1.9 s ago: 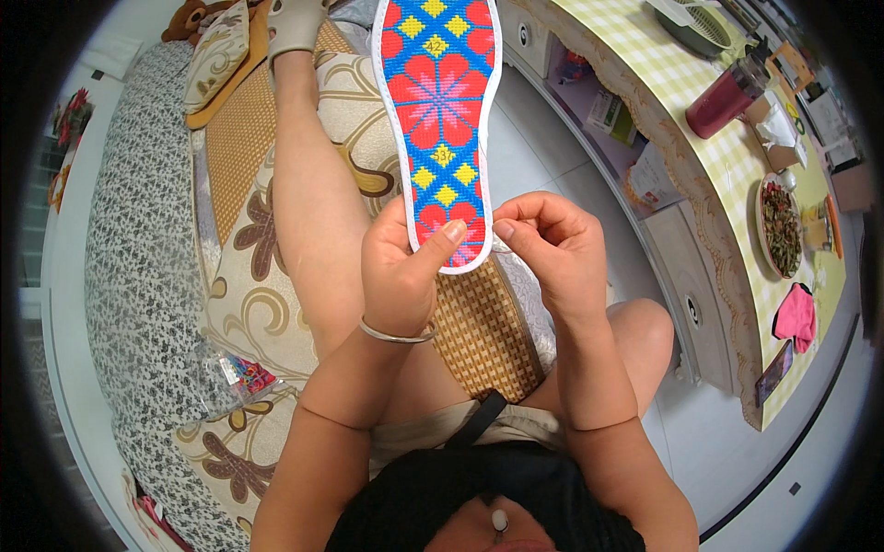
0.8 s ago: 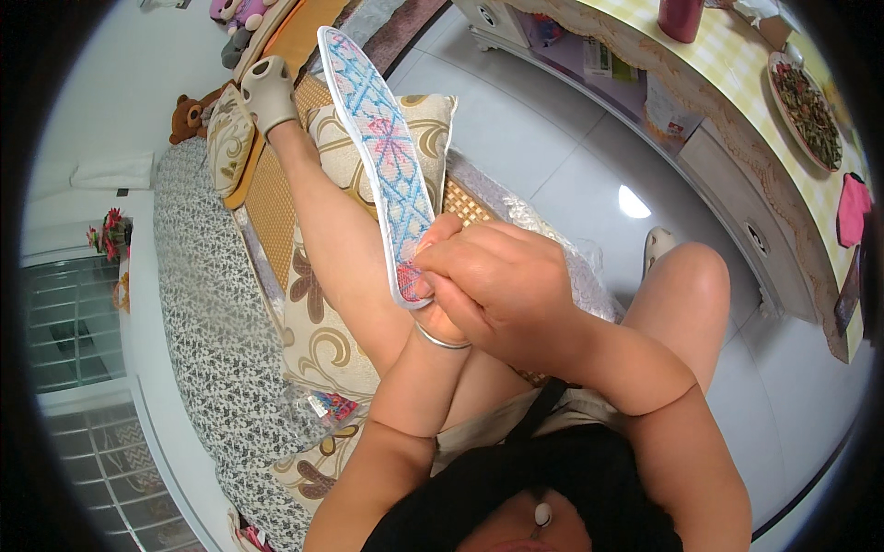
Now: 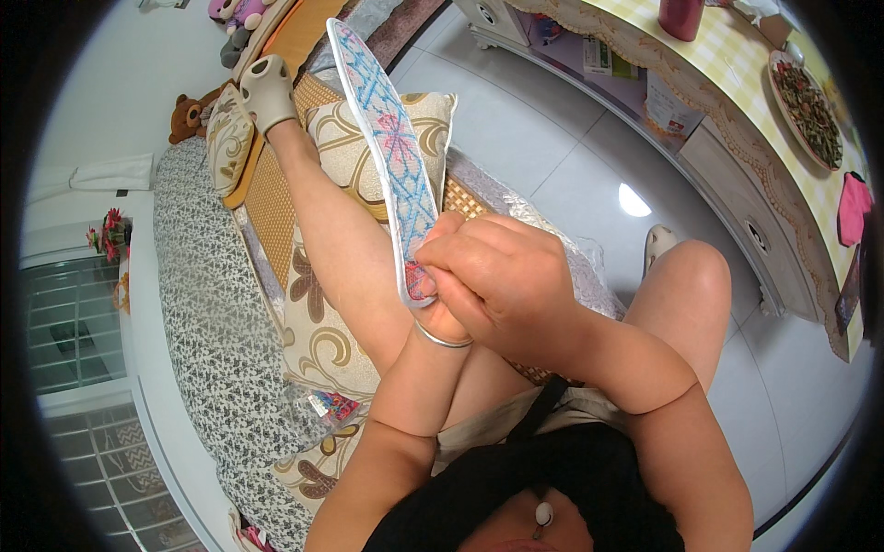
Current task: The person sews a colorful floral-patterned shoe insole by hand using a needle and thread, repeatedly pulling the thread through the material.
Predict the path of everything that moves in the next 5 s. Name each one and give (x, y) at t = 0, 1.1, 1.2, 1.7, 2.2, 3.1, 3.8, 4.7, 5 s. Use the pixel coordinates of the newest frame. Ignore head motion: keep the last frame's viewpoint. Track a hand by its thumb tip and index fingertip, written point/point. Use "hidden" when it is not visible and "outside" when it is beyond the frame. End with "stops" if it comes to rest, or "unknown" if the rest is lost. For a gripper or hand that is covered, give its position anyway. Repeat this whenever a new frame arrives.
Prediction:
colorful floral insole: (394, 138) (367, 140) (372, 139) (374, 139) (369, 139) (336, 148) (386, 144) (348, 178) (312, 191)
needle with red thread: (416, 262) hidden hidden hidden (436, 240) (429, 234) (437, 239) (465, 228) (524, 189)
left hand: (436, 242)/(443, 249) (419, 252)/(407, 212) (418, 250)/(406, 212) (427, 244)/(413, 215) (421, 239)/(405, 215) (401, 241)/(378, 214) (423, 247)/(409, 244) (419, 246)/(423, 231) (375, 256)/(392, 257)
right hand: (444, 267)/(433, 259) (451, 228)/(446, 227) (454, 225)/(449, 223) (453, 228)/(444, 226) (458, 239)/(443, 227) (457, 242)/(445, 232) (455, 244)/(455, 237) (484, 185)/(475, 194) (584, 128)/(563, 120)

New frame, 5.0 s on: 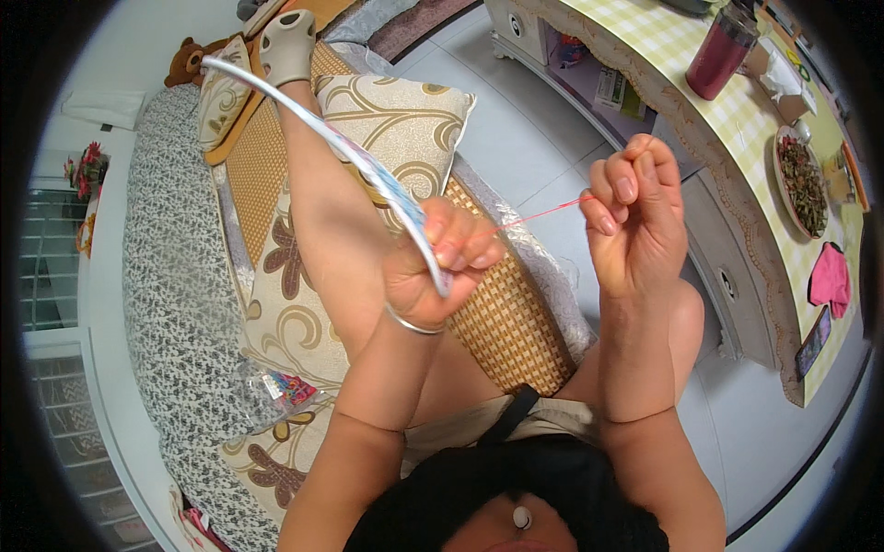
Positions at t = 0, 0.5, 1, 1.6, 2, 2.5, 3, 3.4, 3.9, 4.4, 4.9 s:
colorful floral insole: (354, 152) (371, 139) (369, 142) (394, 126) (420, 110) (425, 111) (390, 113) (389, 114) (453, 126) (371, 123) (410, 141)
needle with red thread: (573, 203) (452, 263) (447, 267) (456, 252) (460, 242) (466, 232) (493, 214) (463, 225) (469, 232) (468, 242) (498, 246)
left hand: (409, 236)/(423, 240) (433, 235)/(437, 240) (439, 237)/(449, 235) (447, 242)/(459, 227) (445, 224)/(438, 189) (447, 224)/(436, 194) (436, 222)/(423, 194) (436, 225)/(420, 195) (457, 236)/(443, 234) (431, 229)/(413, 192) (457, 243)/(455, 199)
right hand: (639, 163)/(624, 152) (478, 266)/(473, 257) (471, 271)/(469, 260) (481, 254)/(474, 241) (484, 221)/(476, 218) (497, 232)/(488, 220) (512, 224)/(514, 217) (485, 240)/(486, 231) (483, 248)/(484, 238) (524, 199)/(528, 184) (506, 210)/(496, 213)

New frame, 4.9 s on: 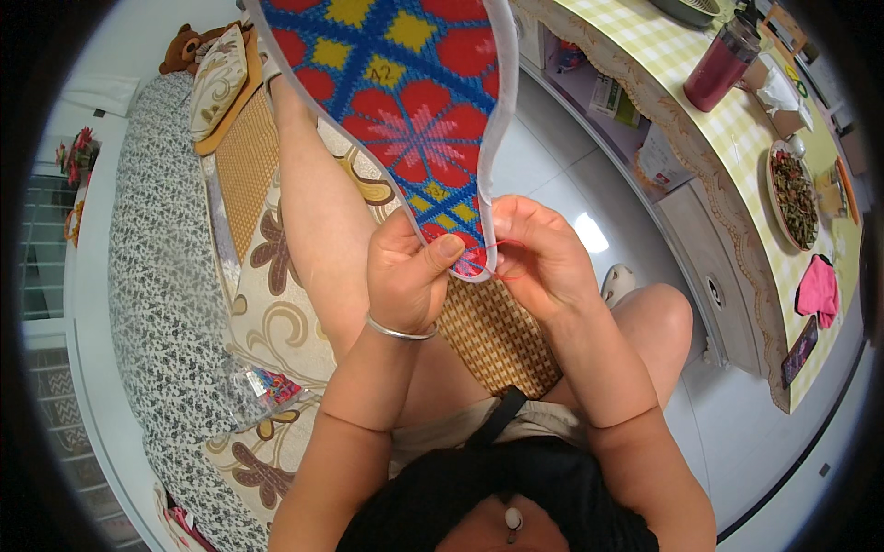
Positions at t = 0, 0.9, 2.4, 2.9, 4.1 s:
colorful floral insole: (412, 138) (414, 105) (415, 115) (433, 104) (408, 104)
needle with red thread: (495, 248) (493, 191) (444, 249) hidden (532, 201)
left hand: (455, 244)/(454, 199) (425, 216)/(434, 187) (432, 232)/(427, 243) (437, 217)/(444, 188) (430, 217)/(430, 204)
right hand: (504, 212)/(494, 215) (507, 198)/(501, 197) (478, 261)/(469, 248) (486, 232)/(481, 225) (545, 207)/(545, 192)

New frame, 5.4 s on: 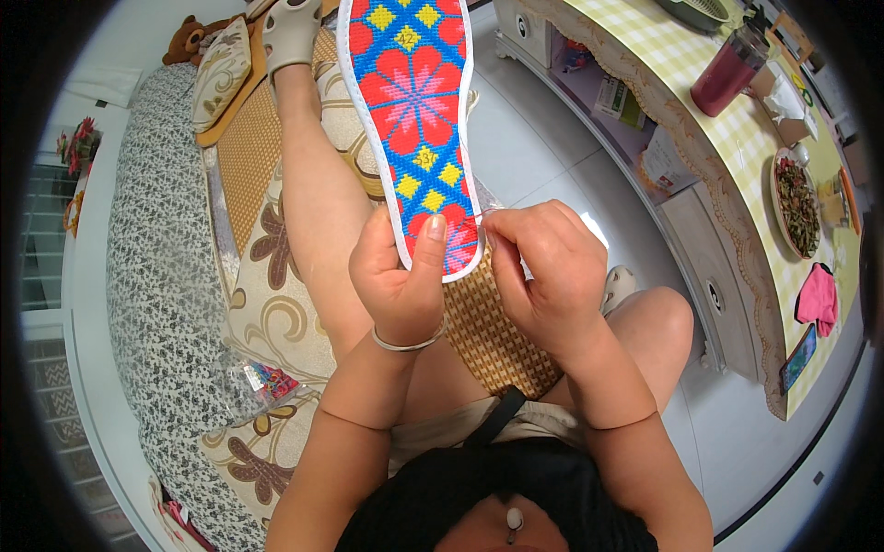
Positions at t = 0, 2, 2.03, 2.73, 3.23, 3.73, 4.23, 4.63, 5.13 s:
colorful floral insole: (412, 97) (395, 118) (402, 112) (414, 111) (434, 97) (436, 100) (410, 99) (409, 97) (463, 119)
needle with red thread: (477, 217) (570, 215) (566, 219) (455, 247) (477, 238) (499, 228) (491, 212) (474, 219) (475, 227)
left hand: (434, 216)/(435, 203) (429, 221)/(440, 234) (431, 221)/(440, 235) (444, 241)/(439, 246) (441, 213)/(454, 192) (450, 216)/(447, 197) (441, 213)/(438, 198) (443, 215)/(437, 198) (461, 232)/(450, 234)
right hand: (491, 235)/(497, 223) (619, 183)/(610, 174) (612, 186)/(605, 173) (481, 261)/(484, 246) (491, 224)/(487, 218) (515, 238)/(520, 219) (521, 225)/(519, 212) (499, 232)/(495, 220) (490, 247)/(492, 238)

